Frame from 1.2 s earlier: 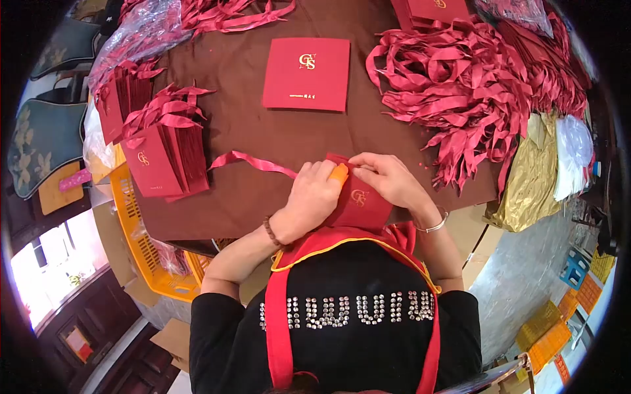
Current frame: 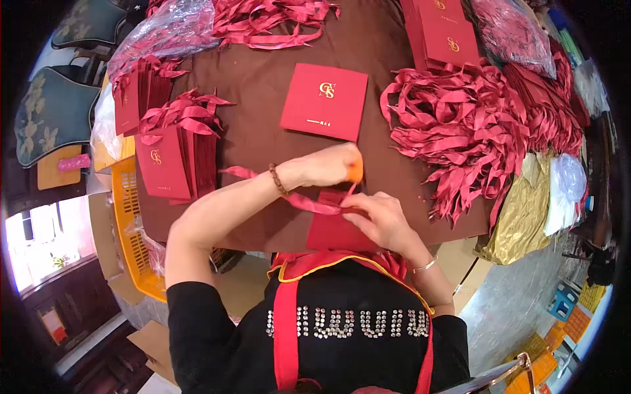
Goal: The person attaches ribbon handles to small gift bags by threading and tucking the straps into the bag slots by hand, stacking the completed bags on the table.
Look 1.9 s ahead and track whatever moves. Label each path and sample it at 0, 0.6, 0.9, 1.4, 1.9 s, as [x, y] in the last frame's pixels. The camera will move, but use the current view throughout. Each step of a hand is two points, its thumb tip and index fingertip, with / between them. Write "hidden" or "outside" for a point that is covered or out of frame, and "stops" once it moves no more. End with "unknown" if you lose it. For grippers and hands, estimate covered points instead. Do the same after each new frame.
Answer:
red satin ribbon: [299, 201] [302, 199] [293, 211] [332, 187] [344, 168]
left hand: [354, 179]/[354, 178] [250, 205]/[249, 194] [226, 243]/[228, 226] [311, 194]/[318, 181] [335, 195]/[334, 187]
right hand: [350, 215]/[348, 203] [374, 215]/[378, 195] [370, 216]/[376, 198] [359, 209]/[362, 202] [367, 207]/[361, 208]

